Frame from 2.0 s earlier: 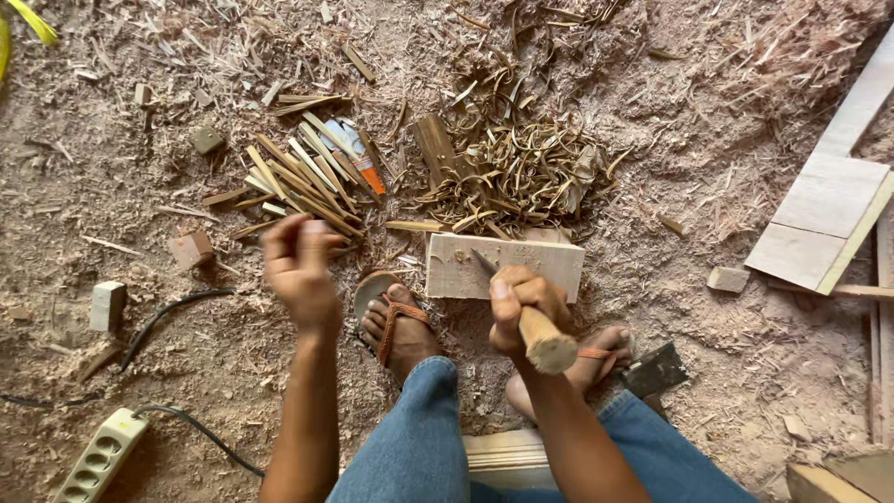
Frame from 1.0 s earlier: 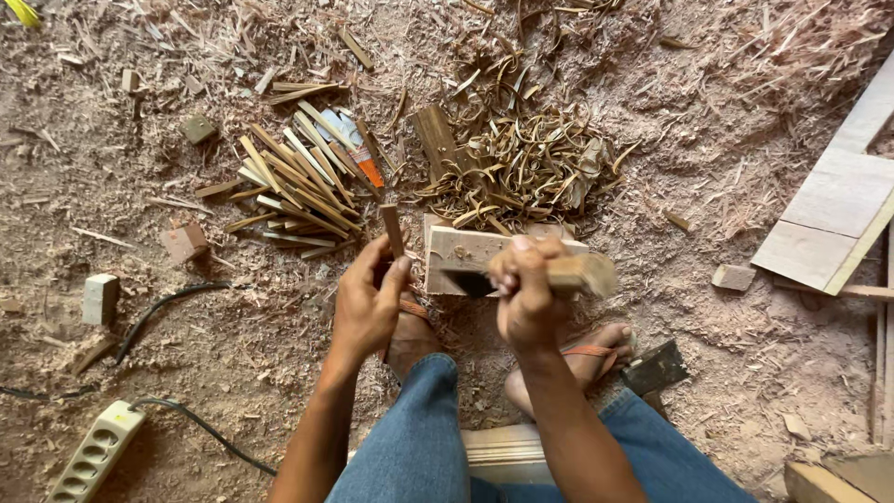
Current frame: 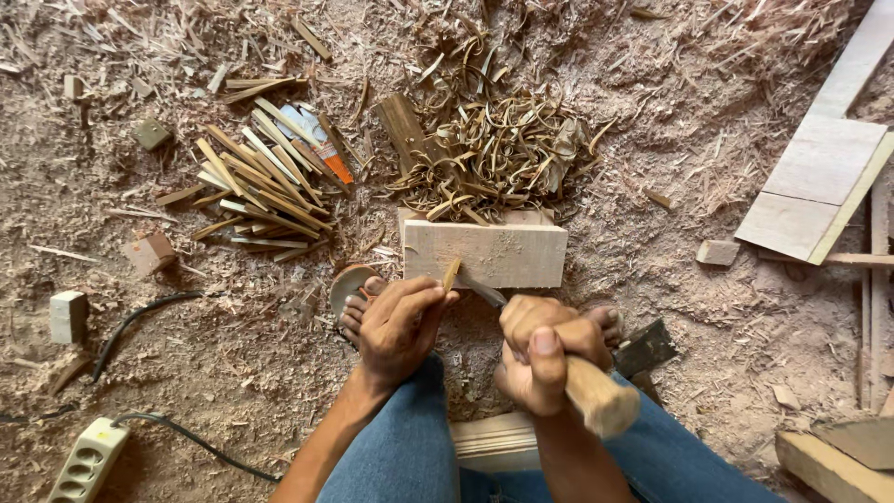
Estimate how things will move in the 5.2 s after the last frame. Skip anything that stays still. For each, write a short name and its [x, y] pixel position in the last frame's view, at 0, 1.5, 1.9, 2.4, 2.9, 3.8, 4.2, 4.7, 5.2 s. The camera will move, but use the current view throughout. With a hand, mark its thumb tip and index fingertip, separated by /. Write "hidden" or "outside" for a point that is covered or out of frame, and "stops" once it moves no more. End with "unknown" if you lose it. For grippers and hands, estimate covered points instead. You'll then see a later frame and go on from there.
wooden-handled chisel: [552, 356] [563, 303] [560, 265] [549, 262] [543, 371] [507, 337] [521, 335] [537, 400] [501, 337]
thin tapered wooden stick: [448, 279] [467, 288] [467, 300] [468, 291] [461, 293] [454, 297] [459, 302] [453, 283] [458, 291]
left hand: [453, 297]/[442, 286] [474, 292]/[454, 306] [474, 298]/[451, 312] [465, 297]/[463, 296] [467, 312]/[460, 306] [453, 316]/[461, 306] [461, 316]/[466, 305] [457, 314]/[456, 307] [460, 311]/[455, 309]
right hand: [538, 346]/[546, 356] [556, 272]/[562, 290] [566, 223]/[563, 264] [543, 242]/[546, 261] [515, 339]/[528, 349] [488, 346]/[485, 351] [487, 318]/[503, 337] [479, 367]/[498, 373] [475, 326]/[488, 341]

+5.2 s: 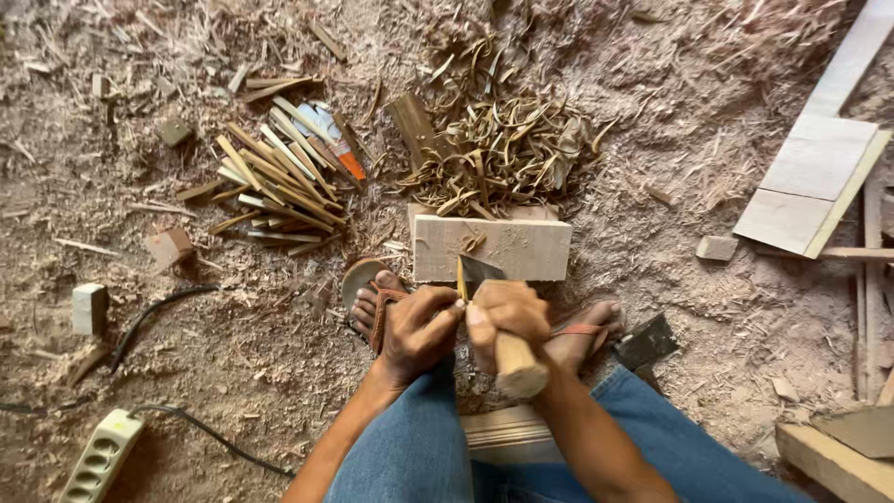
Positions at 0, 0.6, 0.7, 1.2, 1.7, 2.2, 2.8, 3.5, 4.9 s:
wooden-handled chisel: [503, 328] [510, 321] [526, 307] [541, 272] [518, 372] [524, 372] [491, 321] [506, 345] [512, 302]
thin tapered wooden stick: [461, 282] [464, 285] [461, 281] [464, 277] [469, 269] [461, 272] [469, 317] [463, 301] [310, 229]
left hand: [463, 305]/[458, 303] [460, 304]/[456, 301] [465, 300]/[455, 301] [461, 299]/[455, 293] [448, 307]/[455, 298] [457, 303]/[454, 299] [457, 309]/[458, 303] [459, 313]/[463, 300] [339, 241]/[362, 225]
right hand: [478, 319]/[490, 333] [476, 287]/[487, 306] [515, 302]/[523, 321] [529, 248]/[534, 260] [479, 356]/[497, 372] [494, 343]/[505, 356] [479, 335]/[496, 337] [473, 327]/[487, 344] [499, 288]/[505, 305]

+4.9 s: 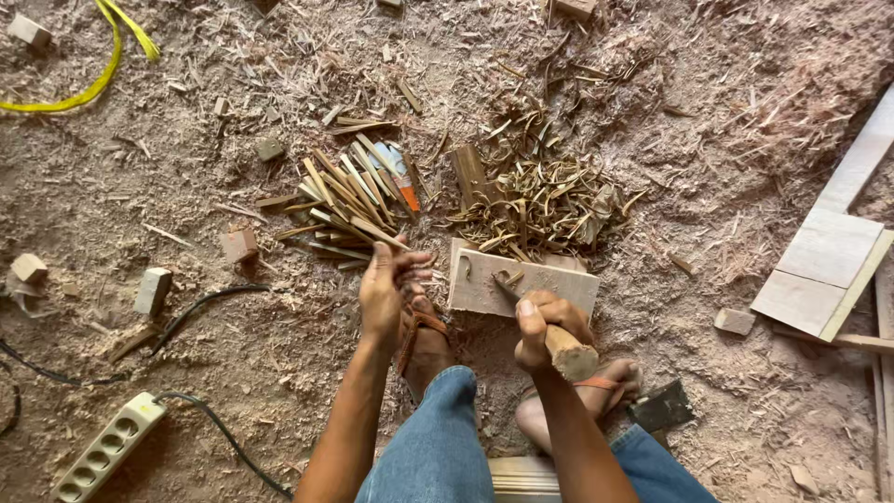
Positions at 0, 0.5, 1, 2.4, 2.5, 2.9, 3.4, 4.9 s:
wooden-handled chisel: [542, 321] [529, 343] [509, 356] [495, 362] [497, 363] [500, 356] [497, 356] [493, 362]
pile of curly wood shavings: [552, 203] [552, 203] [565, 190] [571, 202] [571, 202] [571, 202] [571, 202] [560, 196]
left hand: [391, 256]/[410, 247] [522, 230]/[511, 190] [579, 238]/[619, 224] [492, 192]/[491, 160] [483, 216]/[489, 188] [480, 202]/[483, 184] [478, 188]/[458, 164] [561, 244]/[585, 239]
right hand: [531, 307]/[535, 324] [500, 318]/[514, 335] [478, 335]/[498, 353] [465, 342]/[488, 359] [462, 342]/[485, 359] [464, 335]/[489, 351] [463, 334]/[486, 352] [463, 344]/[482, 360]

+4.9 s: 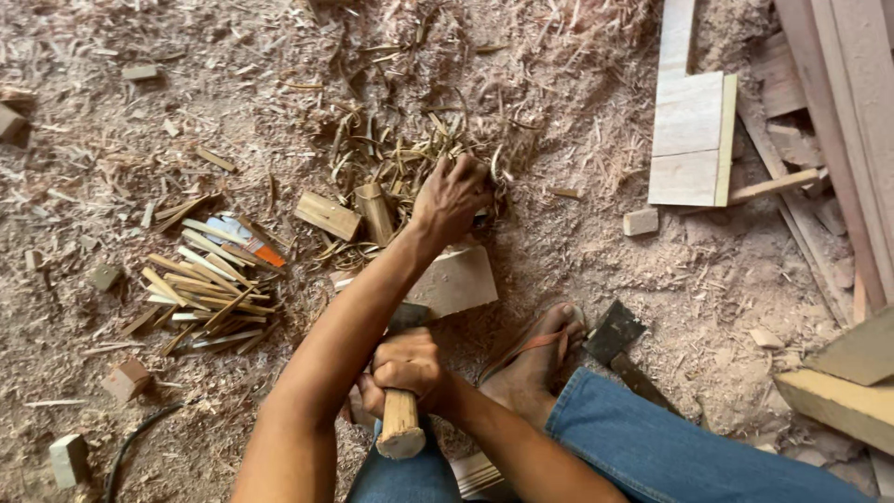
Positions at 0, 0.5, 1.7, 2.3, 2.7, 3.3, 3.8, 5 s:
wooden-handled chisel: [402, 380] [391, 401] [456, 287] [529, 253] [499, 297] [515, 337] [480, 332] [430, 408]
flat tan bamboo slab: hidden [456, 201] [297, 296] [369, 306] [399, 308] [410, 306] [412, 307] [404, 304]
pile of curly wood shavings: [444, 170] [426, 169] stops
left hand: [465, 216]/[487, 201] [458, 220]/[455, 210] [304, 317]/[293, 300] [368, 319]/[346, 286] [426, 327]/[405, 293] [409, 312]/[410, 281] [409, 323]/[409, 281] [408, 310]/[413, 285]
right hand: [364, 376]/[389, 383] [352, 406]/[381, 406] [427, 270]/[440, 279] [516, 229]/[533, 247] [483, 276]/[499, 289] [500, 314]/[520, 327] [454, 307]/[470, 321] [389, 388]/[408, 413]

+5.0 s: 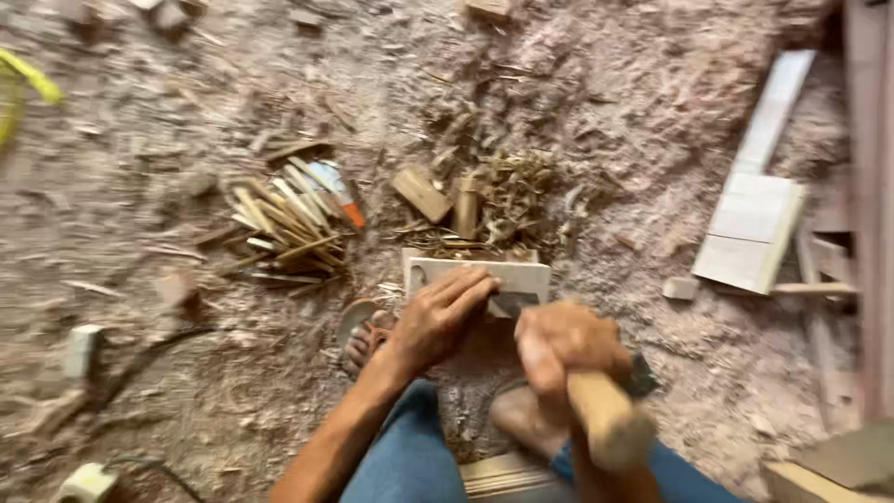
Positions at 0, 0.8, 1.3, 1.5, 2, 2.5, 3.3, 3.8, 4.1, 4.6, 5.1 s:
wooden-handled chisel: [573, 370] [525, 294] [558, 294] [589, 315] [615, 347] [584, 333] [594, 403] [530, 309] [533, 278] [588, 316] [571, 325]
flat tan bamboo slab: [482, 291] [468, 277] [422, 266] [451, 265] [477, 288] [484, 293] [473, 283] [465, 277] [436, 271] [448, 277] [461, 284]
pale split bamboo stick: hidden hidden hidden hidden hidden hidden hidden hidden [474, 254] [479, 223] [479, 223]
left hand: [481, 298]/[499, 275] [462, 306]/[471, 258] [425, 275]/[407, 237] [451, 278]/[433, 250] [464, 299]/[480, 266] [476, 300]/[489, 271] [481, 289]/[493, 270] [460, 288]/[470, 242] [431, 280]/[435, 241] [451, 285]/[454, 256] [466, 297]/[460, 256]
right hand: [536, 343]/[544, 371] [508, 276]/[514, 294] [546, 273]/[553, 297] [575, 294]/[586, 314] [593, 320]/[602, 337] [559, 306]/[568, 328] [534, 405]/[537, 409] [519, 285]/[534, 293] [525, 260]/[536, 274] [574, 292]/[582, 311] [556, 301]/[567, 322]

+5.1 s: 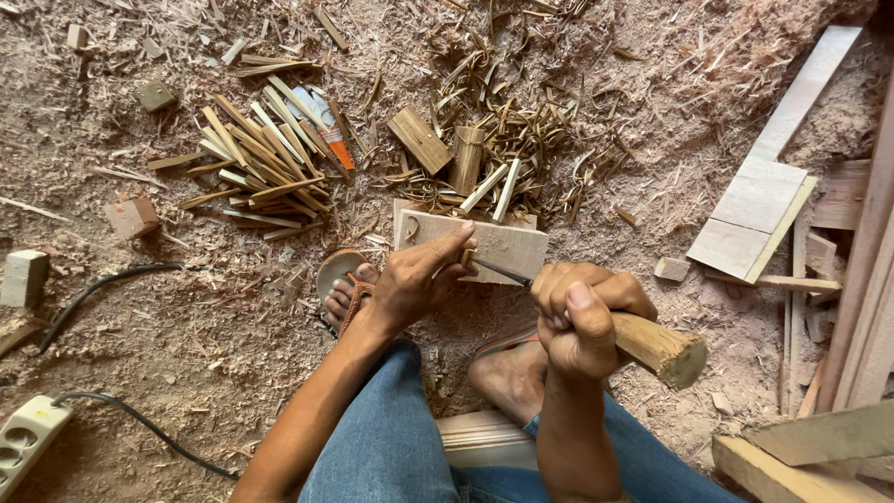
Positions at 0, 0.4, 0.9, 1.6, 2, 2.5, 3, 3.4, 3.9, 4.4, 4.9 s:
wooden-handled chisel: [594, 319] [573, 322] [606, 426] [586, 330] [549, 302] [587, 291] [540, 275] [565, 284] [542, 300] [547, 298] [533, 297]
flat tan bamboo slab: [465, 256] [473, 264] hidden hidden hidden [472, 239] [442, 231] [449, 194] hidden hidden hidden
left hand: [468, 269]/[468, 226] [466, 271]/[481, 245] [473, 267]/[486, 253] [463, 271]/[487, 249] [481, 264]/[499, 245] [465, 230]/[479, 213] [443, 222]/[445, 212] [459, 190]/[462, 170] [531, 191]/[533, 190] [500, 177]/[502, 167] [494, 132]/[508, 82]
right hand: [581, 292]/[588, 314] [536, 295]/[548, 321] [544, 391]/[578, 409] [539, 340]/[562, 359] [531, 286]/[543, 309] [574, 263]/[562, 280] [506, 251]/[503, 239] [564, 245]/[547, 250] [525, 269]/[530, 268] [531, 270]/[526, 275] [514, 266]/[516, 271]

